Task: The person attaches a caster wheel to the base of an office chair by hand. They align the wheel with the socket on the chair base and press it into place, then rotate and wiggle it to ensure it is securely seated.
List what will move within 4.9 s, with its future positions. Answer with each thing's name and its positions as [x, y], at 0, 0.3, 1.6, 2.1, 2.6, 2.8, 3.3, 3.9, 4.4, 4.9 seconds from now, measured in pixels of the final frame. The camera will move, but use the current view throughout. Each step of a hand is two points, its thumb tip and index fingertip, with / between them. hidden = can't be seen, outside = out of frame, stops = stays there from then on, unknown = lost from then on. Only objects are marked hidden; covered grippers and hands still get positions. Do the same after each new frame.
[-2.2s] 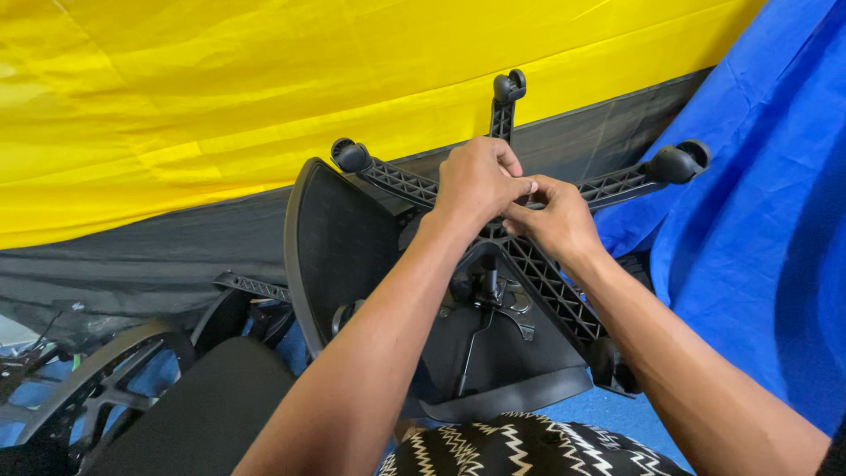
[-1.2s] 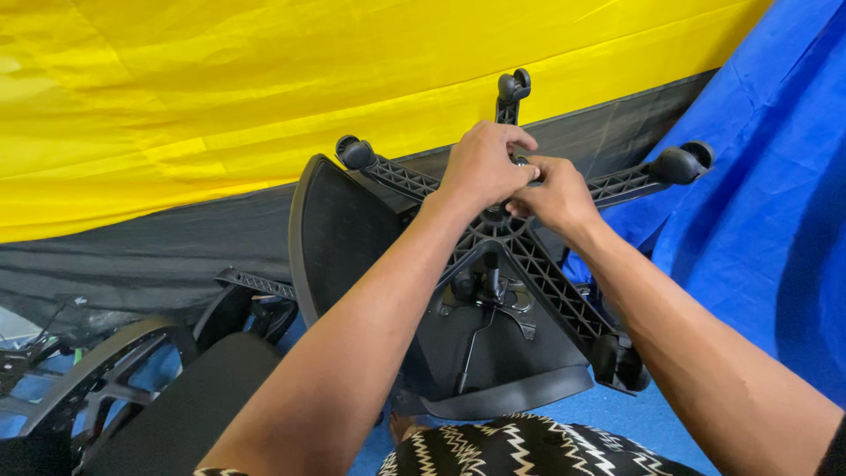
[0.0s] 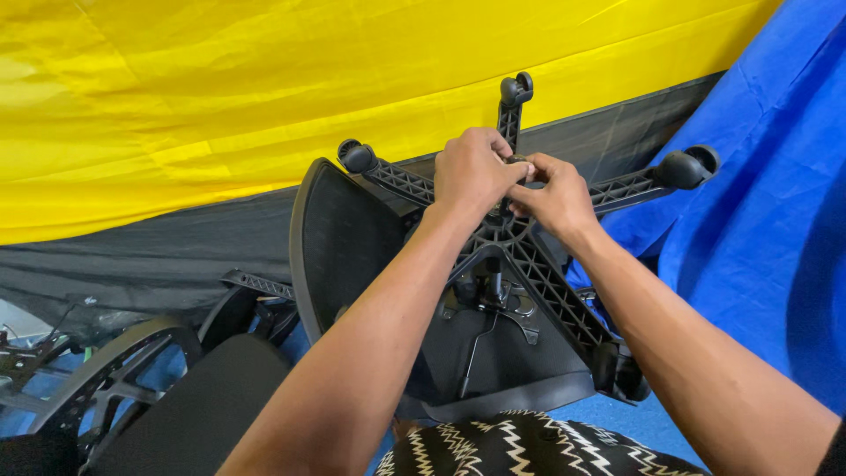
black-handled screwdriver: [517, 169] [517, 172] [522, 169] [514, 177] [531, 184] [533, 182] [544, 199] [522, 195] [497, 193] [501, 197]
left hand: [525, 172]/[503, 158] [513, 165]/[515, 146] [530, 170]/[519, 148] [504, 176]/[514, 160] [524, 186]/[525, 162] [529, 183]/[519, 159] [509, 187]/[527, 168] [518, 213]/[522, 197] [514, 211]/[506, 190] [516, 212]/[514, 191]
right hand: [509, 189]/[512, 179] [499, 196]/[507, 177] [509, 188]/[508, 179] [505, 194]/[501, 165] [513, 198]/[510, 171] [521, 196]/[517, 166] [524, 207]/[530, 205] [514, 202]/[540, 186] [489, 176]/[527, 183] [506, 181]/[529, 172]

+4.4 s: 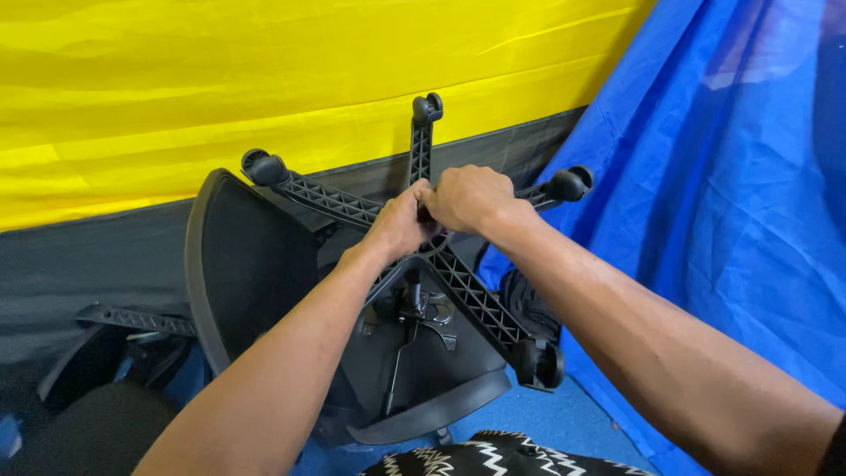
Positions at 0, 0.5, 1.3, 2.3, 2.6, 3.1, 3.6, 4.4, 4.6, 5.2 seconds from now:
black-handled screwdriver: [427, 208] [430, 211] [435, 211] [444, 197] [445, 188] [444, 203] [456, 226] stops
left hand: [443, 224]/[434, 206] [444, 225]/[440, 206] [459, 229]/[429, 200] [455, 217]/[444, 189] [447, 212]/[446, 197] [468, 236]/[460, 201] [469, 250]/[463, 231] stops
right hand: [420, 192]/[453, 198] [436, 197]/[455, 188] [446, 209]/[459, 192] [449, 187]/[472, 182] [450, 195]/[450, 177] [449, 211]/[448, 195] [467, 235]/[485, 225] [461, 238]/[492, 228] [468, 238]/[492, 245] [470, 248]/[486, 226]

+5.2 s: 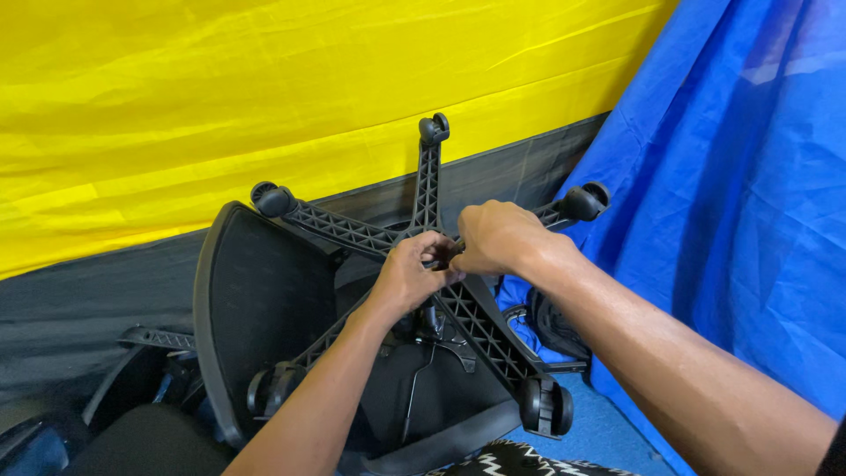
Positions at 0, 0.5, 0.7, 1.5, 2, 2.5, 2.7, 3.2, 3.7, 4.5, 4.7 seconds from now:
left hand: [463, 276]/[456, 252] [462, 278]/[460, 250] [462, 280]/[459, 248] [460, 271]/[460, 246] [464, 277]/[459, 246] [464, 268]/[452, 245] [460, 270]/[451, 246] [460, 272]/[447, 244] [462, 267]/[446, 244] [469, 264]/[444, 235] [466, 262]/[446, 235]
right hand: [461, 270]/[480, 246] [448, 250]/[487, 260] [464, 270]/[468, 247] [459, 250]/[486, 242] [456, 258]/[474, 246] [457, 256]/[472, 239] [457, 253]/[474, 239] [453, 253]/[485, 257] [463, 259]/[462, 236] [450, 256]/[467, 240] [451, 245]/[485, 245]

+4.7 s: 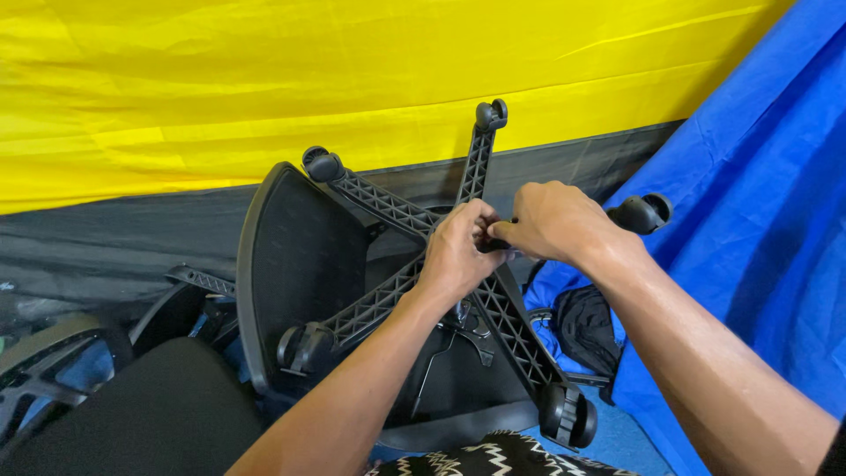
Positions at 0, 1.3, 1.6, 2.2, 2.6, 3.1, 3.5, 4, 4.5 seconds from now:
left hand: [509, 256]/[494, 225] [493, 253]/[476, 226] [491, 255]/[480, 229] [492, 272]/[488, 244] [494, 264]/[492, 234] [503, 263]/[502, 240] [503, 264]/[497, 228] [512, 265]/[495, 226] [505, 264]/[483, 234]
right hand: [497, 236]/[532, 242] [488, 245]/[503, 219] [485, 249]/[510, 224] [492, 255]/[524, 232] [490, 237]/[519, 230] [494, 262]/[511, 235] [496, 253]/[514, 230] [501, 239]/[525, 233] [494, 229]/[530, 239]

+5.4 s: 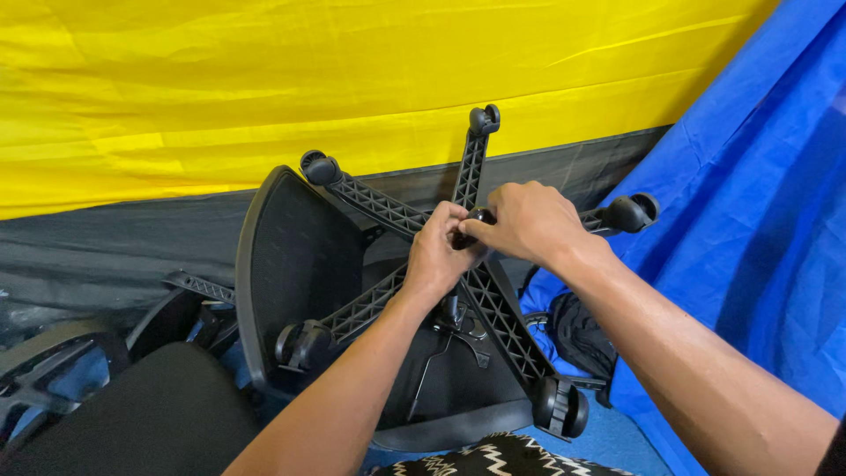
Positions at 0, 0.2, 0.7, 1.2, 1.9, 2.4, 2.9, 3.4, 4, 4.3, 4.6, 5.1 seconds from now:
black-handled screwdriver: [475, 225] [481, 228] [489, 227] [488, 224] [472, 230] [475, 219] [475, 212] [479, 219] [489, 223] [498, 218] [482, 219] [481, 227]
left hand: [482, 250]/[467, 223] [491, 249]/[481, 223] [493, 255]/[486, 235] [496, 243]/[485, 221] [488, 257]/[479, 233] [493, 240]/[480, 214] [486, 233]/[467, 206] [500, 234]/[479, 204] [504, 239]/[488, 208] [498, 241]/[490, 215] [492, 242]/[474, 213] [500, 245]/[496, 218]
right hand: [473, 234]/[503, 225] [482, 237]/[480, 211] [493, 239]/[488, 224] [481, 220]/[487, 209] [462, 217]/[503, 227] [465, 206]/[497, 202] [470, 206]/[500, 202] [482, 204]/[505, 198] [482, 208]/[517, 210] [489, 219]/[505, 204] [483, 209]/[520, 217] [477, 213]/[507, 218]

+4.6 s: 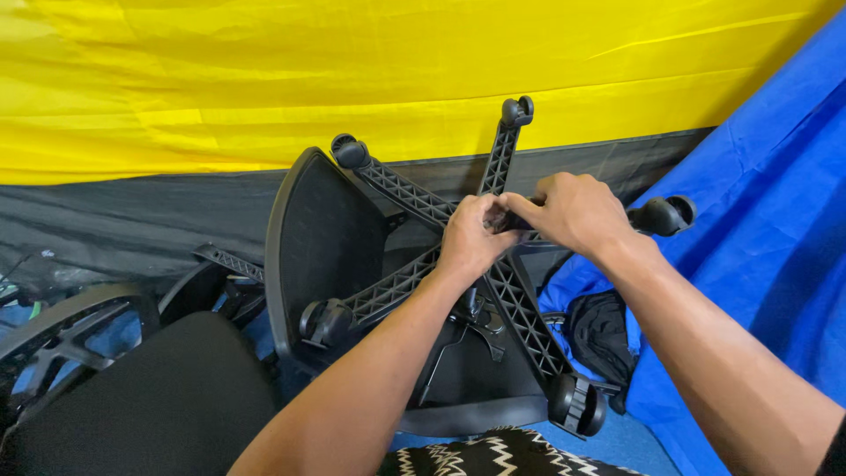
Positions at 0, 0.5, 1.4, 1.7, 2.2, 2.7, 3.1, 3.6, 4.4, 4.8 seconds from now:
black-handled screwdriver: [510, 216] [509, 223] [505, 208] [505, 207] [458, 201] [429, 210] [392, 212] [409, 215] [438, 201] [427, 216]
left hand: [518, 239]/[502, 208] [527, 243]/[525, 216] [482, 239]/[497, 216] [484, 248]/[499, 225] [424, 268]/[430, 264] [390, 279]/[401, 274] [376, 282]/[386, 277] [415, 252]/[412, 213] [432, 231]/[424, 195] [427, 243]/[416, 213]
right hand: [513, 204]/[549, 216] [508, 208]/[536, 216] [509, 213]/[503, 190] [510, 210]/[498, 185] [468, 199]/[459, 172] [435, 202]/[426, 183] [384, 211]/[374, 187] [403, 224]/[409, 196] [423, 209]/[424, 193] [430, 221]/[414, 200]

